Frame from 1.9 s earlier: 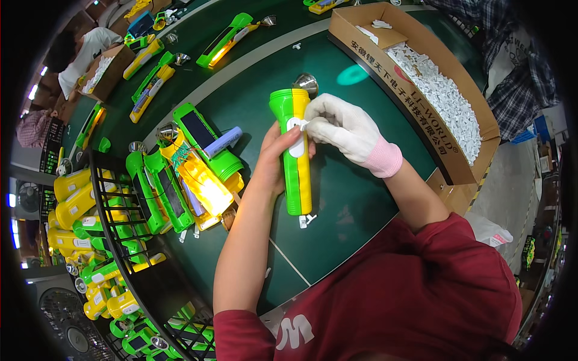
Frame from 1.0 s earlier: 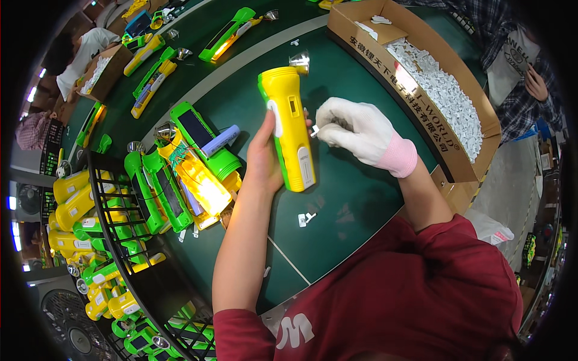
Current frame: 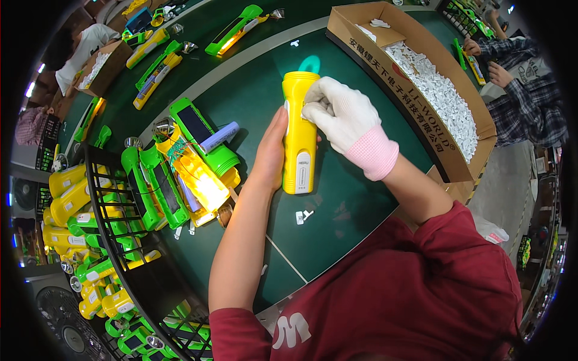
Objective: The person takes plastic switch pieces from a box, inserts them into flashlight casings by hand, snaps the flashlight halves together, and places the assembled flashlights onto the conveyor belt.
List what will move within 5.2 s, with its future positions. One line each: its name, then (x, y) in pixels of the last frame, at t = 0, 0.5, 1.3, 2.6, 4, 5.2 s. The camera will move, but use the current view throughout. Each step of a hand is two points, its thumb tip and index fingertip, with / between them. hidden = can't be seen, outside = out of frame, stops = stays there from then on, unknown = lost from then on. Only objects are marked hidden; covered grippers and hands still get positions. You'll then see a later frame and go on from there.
green and yellow flashlight: (300, 133) (299, 133) (301, 132) (293, 129) outside outside
green and yellow flashlight: (203, 138) (203, 138) (203, 138) (203, 138) (203, 138) (218, 138)
left hand: (281, 109)/(302, 106) (278, 108)/(304, 111) (277, 109)/(299, 104) (269, 109)/(292, 107) (308, 121)/(328, 125) (319, 121)/(330, 123)
right hand: (313, 107)/(314, 103) (306, 108)/(313, 95) (293, 103)/(305, 94) (290, 99)/(304, 96) outside (208, 106)/(184, 118)

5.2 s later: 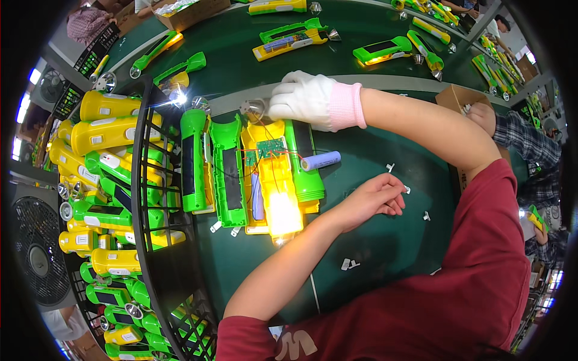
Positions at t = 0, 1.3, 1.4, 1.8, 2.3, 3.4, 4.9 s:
green and yellow flashlight: (303, 153) (347, 160) (378, 142) (374, 168) (383, 174) (376, 172) (373, 173)
left hand: (399, 186)/(404, 191) (398, 187)/(402, 189) (394, 179)/(400, 176) (368, 149)/(375, 141) (367, 154)/(378, 146) (366, 151)/(384, 144) (364, 152)/(378, 142)
right hand: (302, 114)/(274, 114) (383, 154)/(367, 139) (413, 159)/(405, 141) (361, 194)/(383, 164) (380, 178)/(407, 144) (370, 175)/(397, 139) (374, 174)/(392, 139)

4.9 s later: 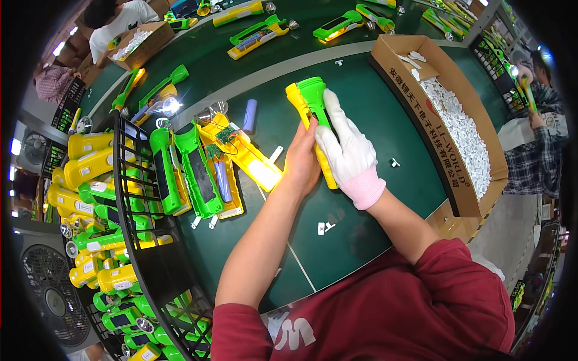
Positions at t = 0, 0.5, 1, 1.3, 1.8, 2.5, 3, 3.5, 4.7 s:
green and yellow flashlight: (318, 132) (319, 128) (317, 125) (312, 143) (321, 159) (306, 146) (326, 142) (322, 140) (315, 139)
left hand: (308, 118)/(322, 107) (311, 118)/(326, 107) (313, 119)/(333, 113) (298, 127)/(329, 128) (309, 153)/(338, 164) (290, 128)/(332, 117) (309, 119)/(329, 115) (324, 129)/(328, 112) (325, 122)/(313, 114)
right hand: (321, 133)/(329, 97) (320, 131)/(329, 92) (320, 143)/(317, 106) (354, 130)/(349, 125) (341, 87)/(327, 91) (327, 163)/(323, 156) (338, 147)/(327, 143) (333, 146)/(327, 134) (331, 168)/(337, 123)

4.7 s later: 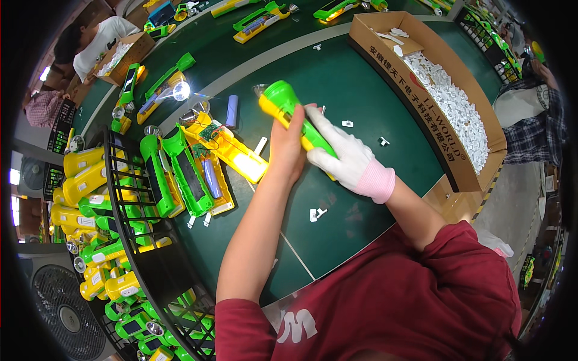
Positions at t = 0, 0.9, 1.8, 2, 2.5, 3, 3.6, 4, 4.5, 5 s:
green and yellow flashlight: (298, 126) (302, 132) (312, 126) (307, 124) (310, 120) (322, 126) (325, 131) (325, 129) (318, 133) (320, 139)
white oval plastic cover: hidden hidden (310, 89) (308, 93) (338, 86) (325, 114) (331, 120) (329, 119) (320, 111) (322, 120)
left hand: (305, 109)/(295, 102) (295, 115)/(304, 110) (313, 113)/(314, 108) (313, 118)/(306, 109) (315, 119)/(308, 101) (333, 135)/(328, 106) (334, 137)/(336, 111) (334, 136)/(335, 111) (327, 122)/(328, 109) (326, 119)/(333, 119)
right hand: (316, 153)/(318, 108) (395, 49)/(405, 54) (318, 99)/(317, 84) (315, 106)/(305, 79) (336, 97)/(336, 79) (330, 116)/(327, 111) (335, 124)/(332, 116) (332, 122)/(328, 115) (319, 116)/(317, 76) (320, 90)/(316, 96)

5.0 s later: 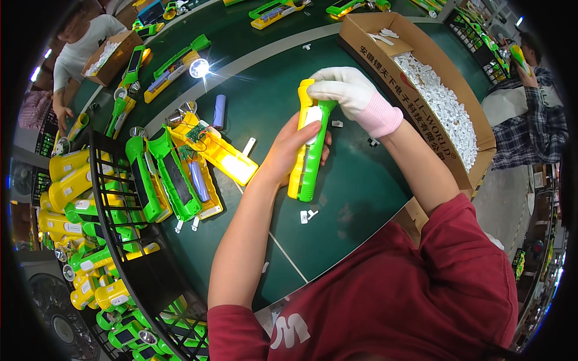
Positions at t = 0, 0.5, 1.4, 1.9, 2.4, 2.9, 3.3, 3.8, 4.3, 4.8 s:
green and yellow flashlight: (311, 140) (308, 137) (318, 134) (297, 139) (302, 138) (307, 138) (309, 136) (305, 137) (307, 133) (312, 136)
left hand: (317, 119)/(323, 119) (306, 116)/(319, 113) (332, 140)/(329, 122) (312, 136)/(306, 122) (317, 133)/(312, 121) (321, 134)/(317, 118) (319, 129)/(317, 114) (303, 117)/(311, 112) (307, 124)/(314, 109) (314, 126)/(319, 108)
right hand: (311, 89)/(307, 96) (307, 101)/(328, 81) (310, 89)/(307, 98) (403, 111)/(398, 112) (407, 77)/(405, 74) (406, 72)/(403, 68) (430, 67)/(421, 58) (320, 131)/(317, 121) (329, 114)/(325, 108) (324, 114)/(318, 102)

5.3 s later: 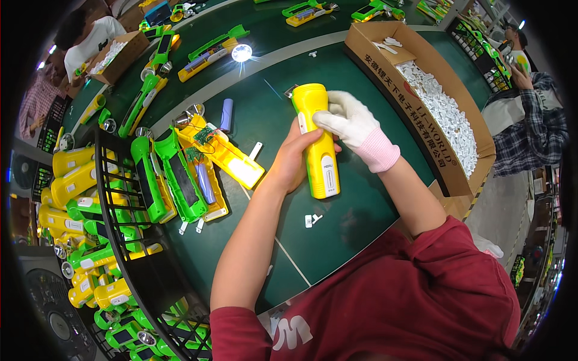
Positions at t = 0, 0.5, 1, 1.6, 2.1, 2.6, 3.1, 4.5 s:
green and yellow flashlight: (318, 141) (321, 141) (318, 130) (320, 136) (319, 137) (307, 127) (314, 135) (352, 150)
left hand: (319, 131)/(318, 115) (325, 131)/(318, 111) (320, 116)/(318, 107) (327, 122)/(323, 113) (325, 122)/(322, 114) (302, 114)/(311, 106) (314, 123)/(310, 109) (322, 150)/(340, 140)
right hand: (317, 115)/(323, 101) (317, 116)/(304, 105) (258, 42)/(271, 34) (247, 48)/(252, 49) (256, 54)/(250, 46) (313, 94)/(315, 77) (314, 104)/(307, 93) (388, 154)/(370, 116)

